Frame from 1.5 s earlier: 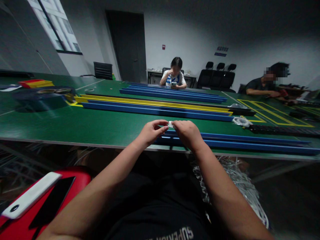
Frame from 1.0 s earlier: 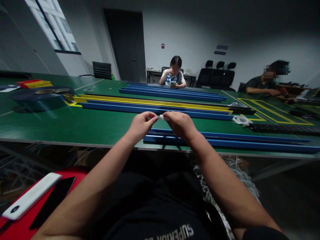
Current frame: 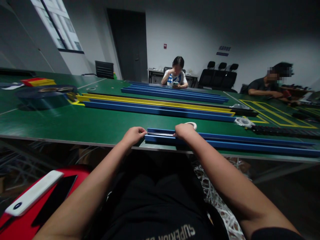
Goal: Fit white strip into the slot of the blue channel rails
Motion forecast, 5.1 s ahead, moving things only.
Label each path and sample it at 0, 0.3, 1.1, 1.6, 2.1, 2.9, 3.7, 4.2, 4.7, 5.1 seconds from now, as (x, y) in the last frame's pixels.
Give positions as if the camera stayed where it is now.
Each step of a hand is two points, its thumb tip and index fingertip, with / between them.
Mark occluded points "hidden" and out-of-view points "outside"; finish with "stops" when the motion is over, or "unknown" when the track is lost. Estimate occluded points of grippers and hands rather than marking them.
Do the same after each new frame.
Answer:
white tape roll: (190, 126) (191, 128) (192, 130) (193, 129) (193, 130) (188, 131) (214, 134) (213, 134) (213, 137) (213, 137)
left hand: (147, 132)/(146, 134) (148, 132)/(146, 134) (149, 133)/(146, 134) (150, 133)/(151, 132) (157, 134)/(157, 132) (165, 134)/(166, 132) (165, 134)/(166, 131) (165, 134)/(165, 132) (171, 135)/(171, 133) (184, 137)/(184, 134)
right hand: (174, 136)/(178, 133) (175, 135)/(177, 133) (175, 137)/(177, 133) (175, 137)/(177, 133) (175, 137)/(177, 132) (178, 132)/(184, 131) (194, 138)/(197, 136) (195, 139)/(196, 137) (196, 135)/(196, 134) (193, 135)/(197, 134)

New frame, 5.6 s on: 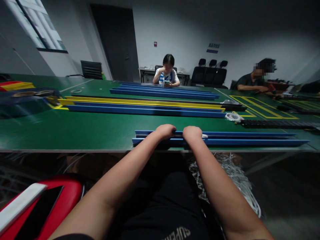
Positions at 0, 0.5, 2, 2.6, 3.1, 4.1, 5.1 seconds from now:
white tape roll: (203, 136) (187, 136) (198, 136) (198, 136) (198, 136) (162, 136) (198, 133)
long blue channel rail: (222, 139) (205, 141) (196, 141) (197, 142) (195, 141) (170, 140) (172, 140)
left hand: (176, 135)/(175, 134) (157, 137)/(157, 136) (148, 138)/(149, 134) (153, 138)/(155, 134) (174, 139)/(176, 136) (152, 137)/(152, 136) (149, 137)/(150, 134)
right hand: (187, 132)/(186, 133) (168, 136)/(170, 134) (181, 136)/(181, 135) (182, 135)/(181, 135) (182, 134)/(181, 135) (157, 135)/(159, 134) (182, 135)/(181, 135)

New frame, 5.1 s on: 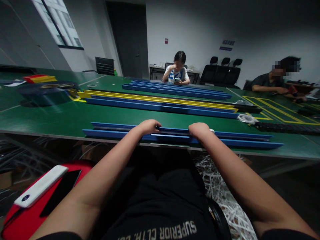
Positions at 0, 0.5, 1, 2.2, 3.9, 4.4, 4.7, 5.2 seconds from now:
white tape roll: (210, 131) (208, 133) hidden (195, 134) hidden (207, 132) (207, 132) (200, 134)
long blue channel rail: (183, 136) (184, 136) (180, 135) (159, 134) (154, 133) (151, 133) (148, 133) (130, 132)
left hand: (160, 132)/(160, 129) (160, 132)/(160, 128) (173, 134)/(174, 131) (164, 132)/(162, 131) (158, 131)/(161, 128) (178, 133)/(183, 130) (179, 132)/(181, 131) (164, 133)/(164, 132)

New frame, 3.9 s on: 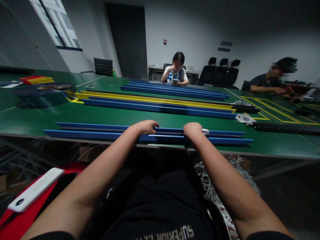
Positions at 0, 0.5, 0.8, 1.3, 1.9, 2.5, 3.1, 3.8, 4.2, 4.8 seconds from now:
white tape roll: hidden (205, 133) (205, 133) (198, 135) (201, 134) (205, 135) (203, 135) (212, 135) stops
long blue channel rail: (152, 135) (149, 134) (146, 134) (127, 134) (123, 134) stops
left hand: (156, 133)/(159, 129) (176, 134)/(181, 131) (177, 133)/(179, 132) (162, 134)/(162, 133) (151, 134)/(153, 132) (150, 133)/(153, 130) (150, 133)/(153, 130) (151, 134)/(154, 130) (162, 135)/(165, 131) (176, 135)/(178, 132)

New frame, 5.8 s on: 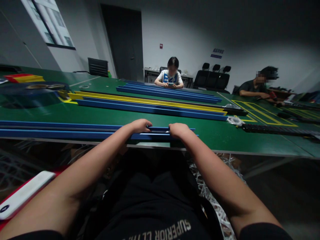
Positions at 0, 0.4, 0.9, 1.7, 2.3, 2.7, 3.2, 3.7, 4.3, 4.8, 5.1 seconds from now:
white tape roll: (180, 133) (198, 129) (198, 129) (198, 129) (194, 131) (192, 133) (189, 137) (192, 133) (195, 132) stops
long blue channel rail: (99, 132) (95, 132) (95, 132) (101, 132) (101, 132) (97, 133) (90, 133) (89, 133) (88, 132) (90, 132) (93, 133)
left hand: (151, 131)/(150, 130) (151, 131)/(151, 129) (151, 131)/(151, 129) (166, 132)/(168, 128) (169, 132)/(168, 130) (160, 134)/(158, 133) (153, 134)/(153, 131) (153, 134)/(153, 130) (153, 134)/(153, 131) (155, 134)/(157, 130) (166, 135)/(166, 133)
right hand: (171, 132)/(170, 129) (176, 134)/(184, 130) unknown

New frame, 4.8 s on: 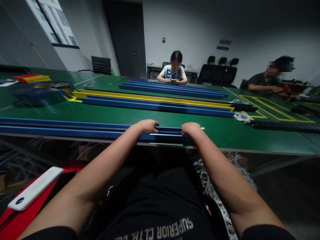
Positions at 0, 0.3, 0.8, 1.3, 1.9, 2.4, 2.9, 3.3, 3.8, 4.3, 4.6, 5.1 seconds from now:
white tape roll: (201, 129) (200, 129) (200, 130) (195, 130) (185, 129) stops
left hand: (158, 132)/(159, 127) (169, 133)/(169, 130) (174, 133)/(172, 131) (169, 134)/(166, 132) (163, 133)/(161, 131) stops
right hand: (182, 134)/(184, 133) (182, 134)/(184, 133) (183, 133)/(184, 132) (177, 133)/(179, 130) (176, 134)/(175, 130) (176, 134)/(176, 133) (176, 134)/(176, 133) (176, 134)/(176, 133) (179, 133)/(176, 130) (176, 134)/(176, 133) stops

